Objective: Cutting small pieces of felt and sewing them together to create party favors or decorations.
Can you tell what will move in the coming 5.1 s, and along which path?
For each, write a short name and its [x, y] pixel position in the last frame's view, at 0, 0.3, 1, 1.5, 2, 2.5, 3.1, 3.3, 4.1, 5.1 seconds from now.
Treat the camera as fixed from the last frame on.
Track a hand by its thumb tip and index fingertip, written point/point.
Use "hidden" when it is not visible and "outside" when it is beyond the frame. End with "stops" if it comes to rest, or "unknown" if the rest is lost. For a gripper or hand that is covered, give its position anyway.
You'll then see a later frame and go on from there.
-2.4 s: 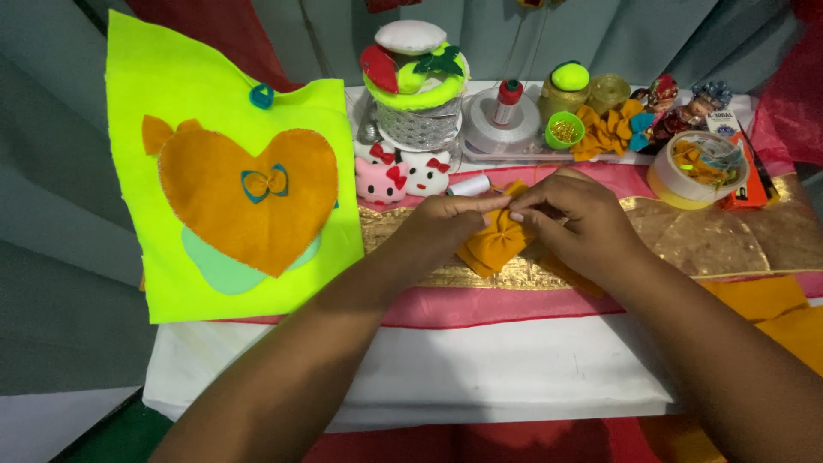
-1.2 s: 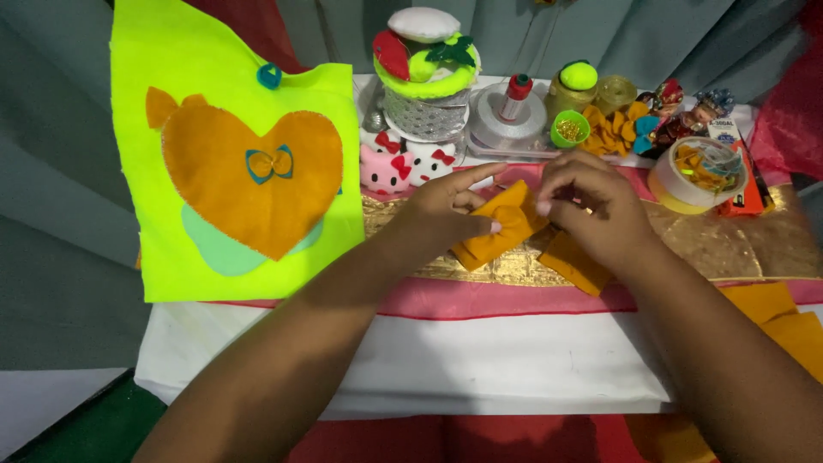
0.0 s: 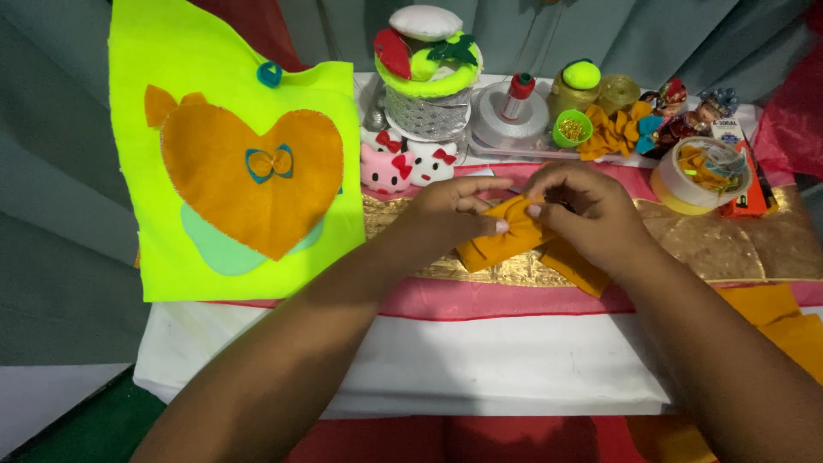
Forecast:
orange felt square: [504, 234] [493, 235] [491, 246] [507, 228] [512, 214] [535, 159] [509, 139] [501, 135] [515, 187] [564, 180]
needle with white thread: [518, 193] hidden hidden hidden hidden hidden hidden hidden [602, 169] [730, 106]
left hand: [504, 224]/[510, 184] [499, 214]/[505, 172] [492, 210]/[497, 184] [512, 220]/[505, 163] [505, 209]/[495, 161] [466, 165]/[442, 119] [446, 135]/[409, 84] [442, 132]/[407, 83] [470, 163]/[449, 127] [463, 161]/[451, 127]
right hand: [528, 211]/[530, 199] [507, 246]/[505, 206] [506, 226]/[507, 211] [523, 207]/[520, 204] [519, 211]/[519, 199] [620, 145]/[614, 138] [532, 216]/[530, 199] [522, 217]/[530, 203] [611, 151]/[609, 148] [752, 100]/[759, 111]

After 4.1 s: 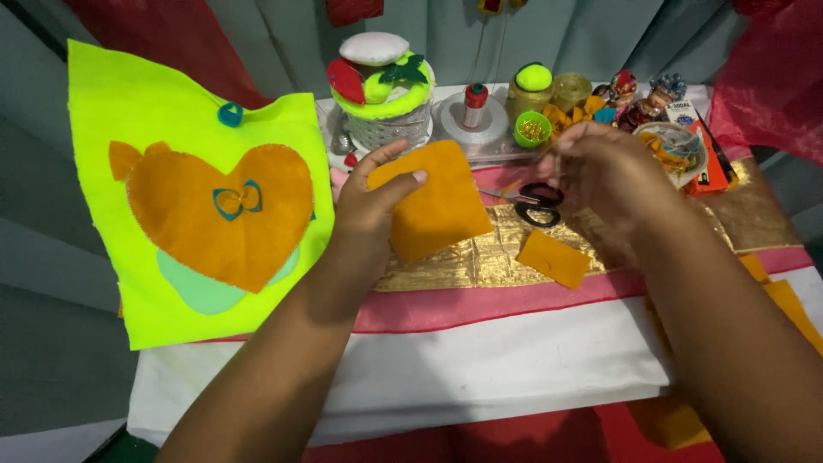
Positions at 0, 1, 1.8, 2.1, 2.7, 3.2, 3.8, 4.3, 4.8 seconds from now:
orange felt square: [432, 202] [470, 192] [456, 251] [445, 267] stops
needle with white thread: [559, 165] [663, 94] [668, 110] [643, 115] [503, 234] [521, 203] [473, 212] [489, 195] [518, 165]
left hand: [431, 175]/[409, 143] [422, 174]/[410, 143] [445, 225]/[442, 191] [417, 203]/[408, 166] [468, 205]/[484, 215] [442, 187]/[454, 204] [440, 190]/[458, 201] [419, 181]/[438, 190] [461, 216]/[468, 203]
right hand: [565, 147]/[563, 144] [681, 87]/[690, 96] [687, 99]/[680, 109] [662, 108]/[662, 114] [522, 239]/[517, 241] [562, 172]/[558, 171] [501, 233]/[488, 208] [515, 203]/[509, 204] [552, 148]/[556, 152]

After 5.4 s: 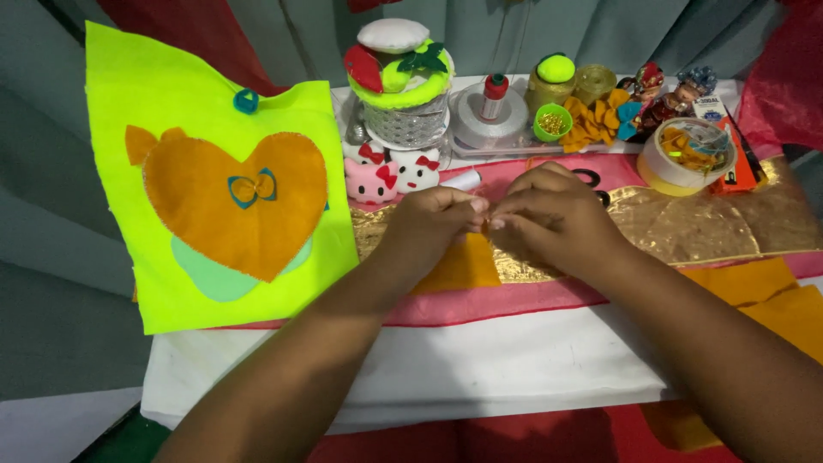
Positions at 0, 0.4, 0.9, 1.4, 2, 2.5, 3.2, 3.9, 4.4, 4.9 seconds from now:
needle with white thread: [487, 217] [493, 218] [501, 201] [495, 203] [501, 199] [499, 205] [495, 198] [503, 195] [489, 201] [496, 202]
left hand: [484, 202]/[486, 208] [479, 215]/[493, 212] [487, 201]/[495, 200] [483, 205]/[496, 205] [493, 204]/[501, 203] [489, 205]/[499, 205] [488, 203]/[496, 202] [487, 212]/[496, 216] [479, 191]/[490, 192] [495, 192]/[506, 193]
right hand: [500, 219]/[494, 211] [500, 222]/[498, 216] [510, 202]/[506, 190] [500, 208]/[498, 194] [506, 205]/[508, 192] [509, 204]/[499, 194] [513, 210]/[505, 187] [518, 188]/[509, 184] [511, 194]/[507, 174] [498, 212]/[492, 207]

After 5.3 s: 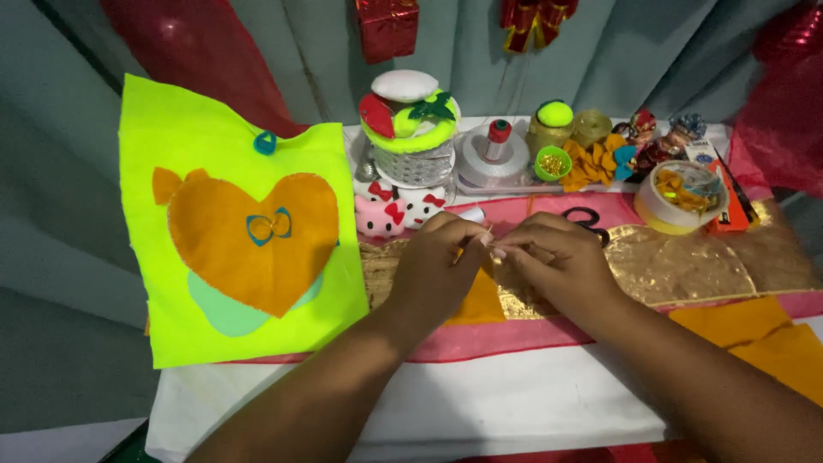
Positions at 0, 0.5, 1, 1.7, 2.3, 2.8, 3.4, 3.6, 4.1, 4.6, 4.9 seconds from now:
needle with white thread: [492, 243] [502, 246] [500, 248] [494, 252] [490, 266] [490, 272] [484, 278] [481, 277] [488, 248] [491, 248] [496, 252]
left hand: [483, 238]/[489, 236] [488, 246]/[494, 247] [486, 243]/[494, 247] [494, 240]/[496, 242] [485, 244]/[485, 247] [486, 265]/[493, 267] [479, 272]/[487, 275] [476, 272]/[488, 274] [479, 244]/[484, 242] [483, 250]/[493, 250] [495, 261]/[497, 263]
right hand: [503, 251]/[497, 242] [505, 254]/[504, 252] [520, 253]/[511, 249] [504, 262]/[500, 259] [494, 271]/[502, 272] [493, 279]/[496, 276] [482, 287]/[489, 276] [483, 284]/[487, 278] [499, 258]/[495, 246] [503, 251]/[499, 244] [506, 251]/[501, 245]

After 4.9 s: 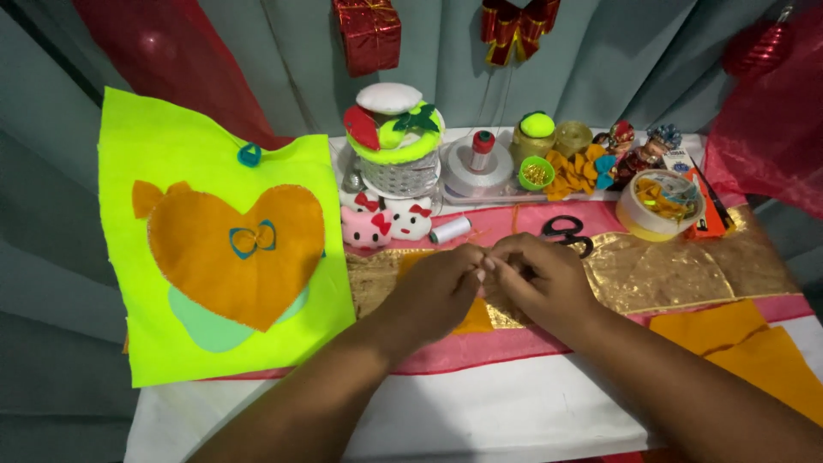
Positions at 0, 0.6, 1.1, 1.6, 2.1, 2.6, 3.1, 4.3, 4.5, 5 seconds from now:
needle with white thread: [485, 261] [468, 273] [480, 259] [483, 254] [486, 250] [485, 250] [487, 248] [492, 244] [491, 248] [492, 257]
left hand: [483, 271]/[486, 272] [465, 247]/[472, 243] [471, 248]/[476, 229] [475, 251]/[484, 229] [477, 251]/[487, 231] [481, 251]/[487, 230] [483, 251]/[487, 232] [479, 252]/[490, 235] [478, 252]/[484, 235] [484, 258]/[498, 247]
right hand: [494, 260]/[490, 254] [481, 281]/[477, 278] [495, 266]/[487, 261] [494, 254]/[488, 250] [504, 256]/[492, 248] [494, 256]/[489, 245] [494, 252]/[488, 242] [504, 242]/[497, 241] [505, 246]/[496, 245] [497, 256]/[488, 253]

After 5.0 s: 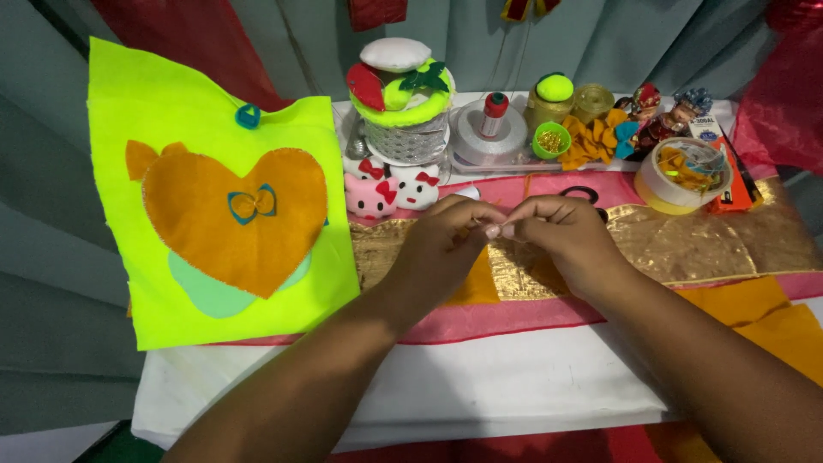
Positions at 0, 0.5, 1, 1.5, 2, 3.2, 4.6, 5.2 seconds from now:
left hand: [492, 228]/[506, 217] [490, 226]/[498, 222] [494, 228]/[501, 220] [481, 220]/[488, 224] [470, 211]/[477, 218] [483, 218]/[493, 228] [490, 223]/[499, 220] [496, 219]/[504, 218]
right hand: [505, 227]/[496, 223] [508, 221]/[502, 219] [510, 221]/[500, 218] [509, 220]/[497, 214] [522, 219]/[509, 213] [511, 239]/[497, 240] [515, 215]/[514, 202] [507, 228]/[500, 220]

